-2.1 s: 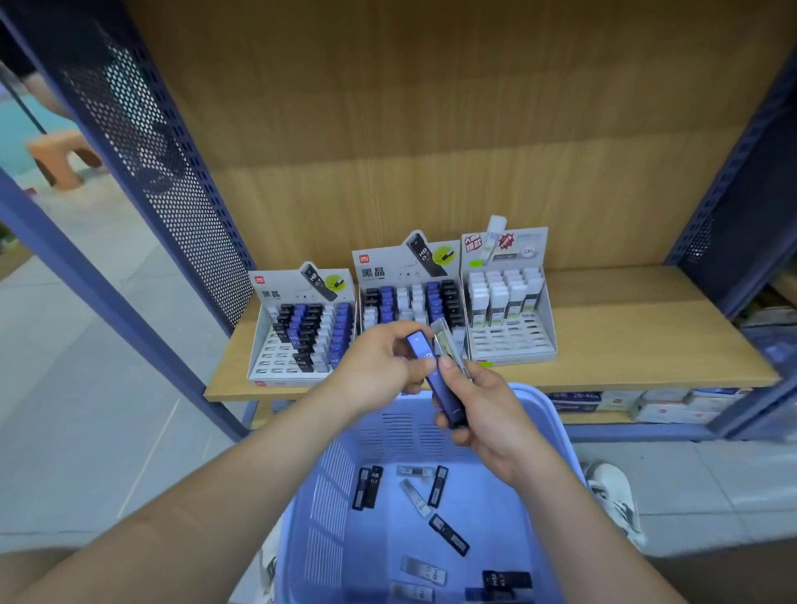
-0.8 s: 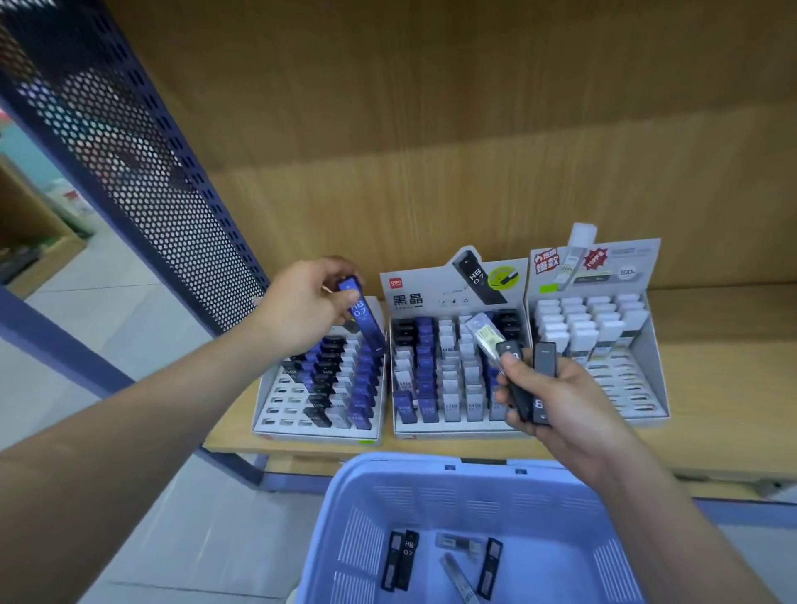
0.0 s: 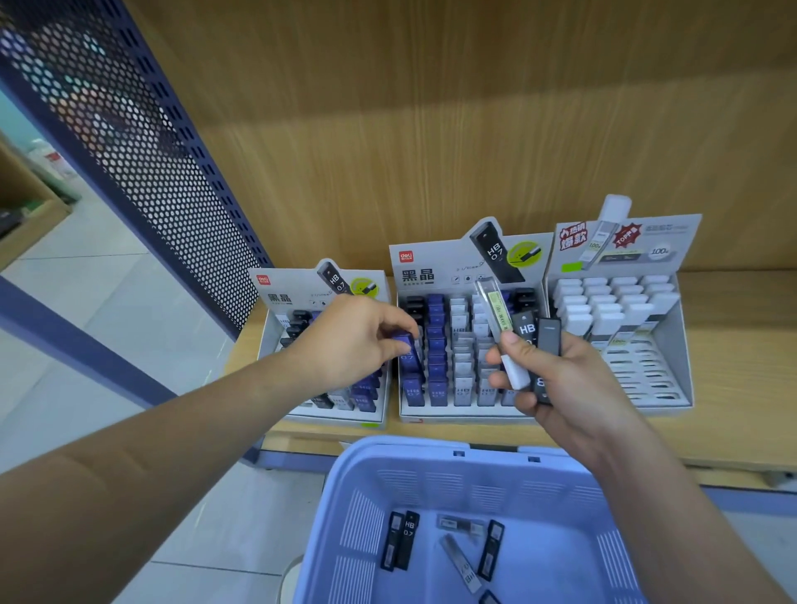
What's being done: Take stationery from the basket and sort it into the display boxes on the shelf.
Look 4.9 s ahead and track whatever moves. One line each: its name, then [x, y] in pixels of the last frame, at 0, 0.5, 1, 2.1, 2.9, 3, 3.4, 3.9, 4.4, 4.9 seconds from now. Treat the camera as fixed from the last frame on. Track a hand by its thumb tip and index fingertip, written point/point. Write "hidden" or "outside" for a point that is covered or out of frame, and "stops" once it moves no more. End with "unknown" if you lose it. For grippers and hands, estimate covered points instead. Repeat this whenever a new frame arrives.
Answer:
purple pencil lead case: [408, 354] [408, 364] [409, 369] hidden hidden hidden hidden [411, 374] stops
clear lead case with white cap: [503, 331] [502, 338] [502, 342] [497, 358] [423, 323] [410, 321] [372, 317] [372, 293] [573, 279] [653, 310]
black HB lead case: [526, 336] [525, 338] [525, 342] [528, 317] [467, 328] [454, 327] [430, 322] [475, 251] [678, 308] [737, 339]
black HB lead case: [548, 357] [546, 361] [548, 365] [551, 338] [488, 348] [475, 346] [450, 338] [504, 294] [720, 339] [746, 376]
left hand: [408, 346]/[418, 336] [407, 353]/[416, 339] [404, 354]/[421, 343] [473, 349]/[471, 338] [410, 280]/[416, 269] [393, 278]/[401, 269] [349, 283]/[353, 277] [369, 263]/[380, 238] [561, 251]/[594, 237] [664, 293]/[667, 279]
right hand: [500, 335]/[494, 340] [498, 338]/[492, 343] [500, 346]/[492, 353] [503, 322]/[487, 340] [434, 345]/[441, 348] [422, 342]/[427, 343] [400, 337]/[397, 339] [458, 269]/[437, 269] [645, 318]/[649, 320] [714, 346]/[704, 341]

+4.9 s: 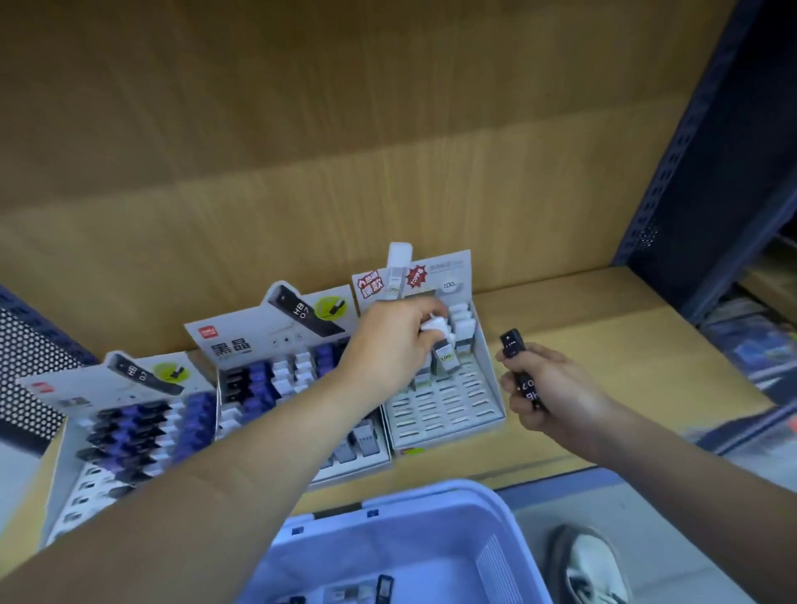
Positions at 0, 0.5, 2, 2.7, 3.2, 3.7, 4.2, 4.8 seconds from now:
clear lead case with white cap: [441, 344] [447, 359] hidden hidden hidden hidden hidden hidden
black HB lead case: [516, 354] [510, 351] [455, 363] [175, 369] outside [64, 465] [87, 472] [86, 476]
black HB lead case: [527, 385] [523, 384] [495, 379] [253, 322] [188, 420] [190, 451] [202, 445] [171, 466]
left hand: [444, 327]/[447, 313] [459, 343]/[462, 327] [459, 375]/[471, 350] [161, 395]/[165, 378] outside [54, 454]/[61, 440] [68, 474]/[95, 455] [73, 437]/[84, 434]
right hand: [501, 364]/[495, 360] [494, 359]/[482, 362] [449, 360]/[452, 377] [183, 355]/[192, 359] [134, 429]/[104, 417] [146, 463]/[124, 448] [150, 459]/[151, 439] [117, 484]/[121, 466]

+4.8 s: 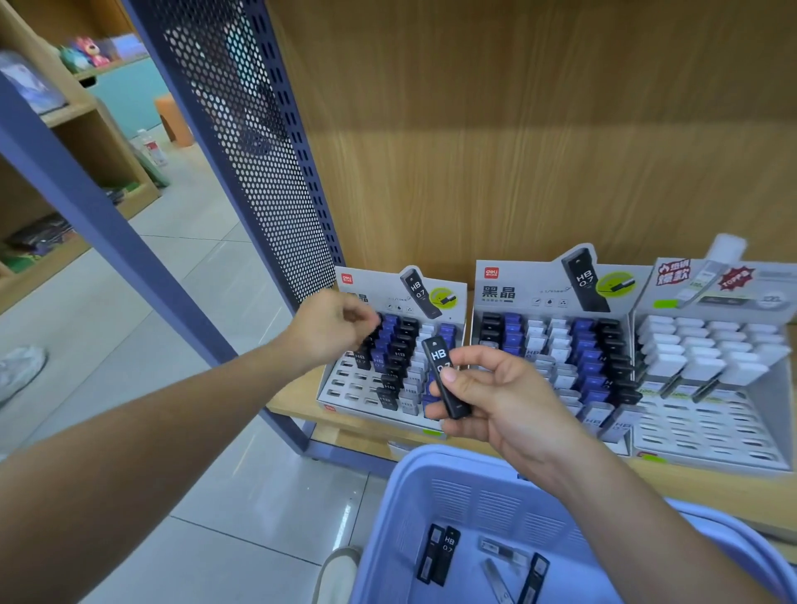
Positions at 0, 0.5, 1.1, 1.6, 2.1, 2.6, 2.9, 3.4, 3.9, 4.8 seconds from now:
black HB lead case: [446, 376] [424, 348] [350, 365] [357, 366] stops
left hand: [373, 324]/[378, 325] [412, 330]/[417, 317] [345, 355]/[353, 347] [357, 352]/[367, 343] [356, 353]/[364, 344] [349, 364]/[357, 360] [344, 355]/[361, 352] [442, 364]/[458, 367] outside outside/[509, 570]
right hand: [439, 374]/[440, 361] [434, 371]/[434, 364] [429, 427]/[412, 381] [435, 433]/[427, 383] [435, 431]/[425, 377] [438, 434]/[425, 383] [455, 440]/[436, 392] [574, 559]/[561, 554] outside outside

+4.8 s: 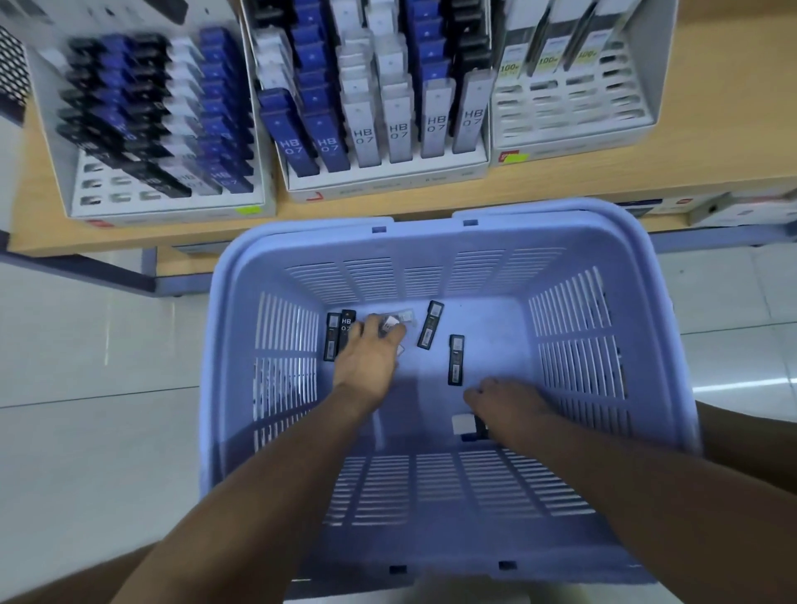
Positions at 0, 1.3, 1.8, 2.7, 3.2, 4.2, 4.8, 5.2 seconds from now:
translucent grey lead case: hidden [414, 375] [375, 365] hidden hidden outside outside [5, 54]
translucent grey lead case: hidden hidden [422, 349] hidden hidden [107, 35] [139, 30] [103, 44]
translucent grey lead case: [392, 331] hidden hidden hidden hidden [186, 40] [184, 16] [140, 24]
translucent grey lead case: [396, 318] [414, 331] [445, 290] [449, 173] [240, 147] [271, 70] [253, 51] [221, 66]
bunch of black and white-capped lead cases: [471, 425] [446, 348] [490, 329] hidden hidden [194, 71] [174, 19] [88, 19]
left hand: [393, 360]/[401, 323] [411, 355]/[408, 359] [431, 305]/[426, 293] unknown
right hand: [504, 414]/[478, 395] [422, 328]/[422, 338] [446, 259]/[427, 279] unknown

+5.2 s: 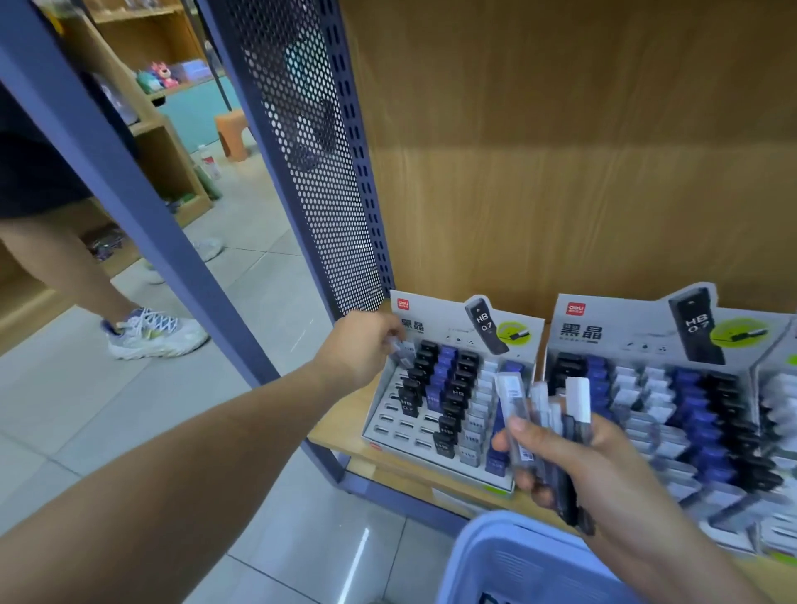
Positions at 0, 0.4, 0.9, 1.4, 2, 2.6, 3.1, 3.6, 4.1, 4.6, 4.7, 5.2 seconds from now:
translucent grey lead case: [400, 350] [400, 358] [395, 359] [394, 373] [396, 368] hidden hidden [400, 367] hidden hidden hidden hidden
translucent grey lead case: [514, 415] [509, 422] [512, 424] [508, 441] [516, 442] [512, 424] [513, 420] [381, 361] [394, 373] [394, 377] stops
translucent grey lead case: [539, 411] [534, 415] [537, 419] [532, 433] [541, 436] [543, 429] [553, 427] [538, 439] [530, 447] [518, 447] [517, 446] [539, 436]
translucent grey lead case: [554, 423] [549, 427] [553, 432] [546, 445] [555, 449] [562, 443] [572, 441] [556, 440] [552, 450] [553, 448] [556, 447] [577, 439]
bunch of black and white-capped lead cases: [575, 458] [568, 459] [574, 465] [566, 482] [576, 486] [581, 484] [589, 480] [582, 474] [577, 480] [578, 481] [580, 480] [597, 484]
left hand: [387, 335]/[402, 332] [386, 346]/[407, 345] [388, 344]/[404, 340] [410, 352]/[387, 352] [390, 351]/[384, 361] [449, 378]/[480, 349] [501, 381]/[505, 373] [379, 342]/[380, 337] [397, 356]/[399, 354] [390, 362]/[402, 363] [394, 362]/[402, 360] [516, 397]/[525, 389]
right hand: [504, 424]/[498, 431] [504, 433]/[494, 444] [505, 432]/[493, 444] [499, 451]/[489, 454] [507, 459]/[494, 465] [518, 454]/[497, 446] [529, 434]/[496, 430] [526, 432]/[493, 421] [521, 438]/[491, 427] [515, 445]/[501, 423] [518, 447]/[504, 426] [545, 414]/[508, 425]

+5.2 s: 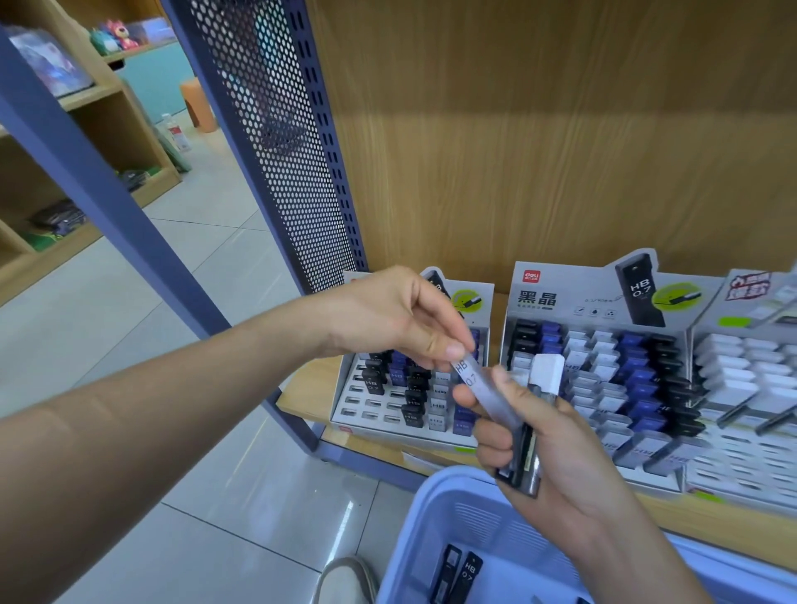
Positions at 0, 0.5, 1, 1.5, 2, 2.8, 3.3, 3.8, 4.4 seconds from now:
translucent grey lead case: [486, 391] [436, 342] [349, 341] [360, 354] [359, 355] [358, 357] [356, 358] hidden hidden
translucent grey lead case: [518, 391] [498, 406] [474, 397] [471, 400] [470, 390] [487, 366] [385, 325] [352, 366] [355, 366]
bunch of black and white-capped lead cases: [533, 430] [519, 424] [510, 421] [511, 427] [517, 424] [534, 421] [520, 413] [505, 418] [503, 421]
left hand: [465, 355]/[475, 349] [415, 321]/[428, 306] [336, 327]/[345, 320] [351, 344]/[365, 339] [353, 343]/[365, 343] [470, 337]/[474, 336] [389, 290]/[387, 290] [352, 351]/[355, 343] [352, 359]/[362, 358]
right hand: [490, 370]/[457, 381] [467, 397]/[448, 375] [464, 399]/[449, 378] [460, 398]/[448, 389] [459, 396]/[462, 392] [500, 353]/[464, 373] [483, 396]/[452, 367] [470, 379]/[452, 377] [478, 391]/[454, 394]

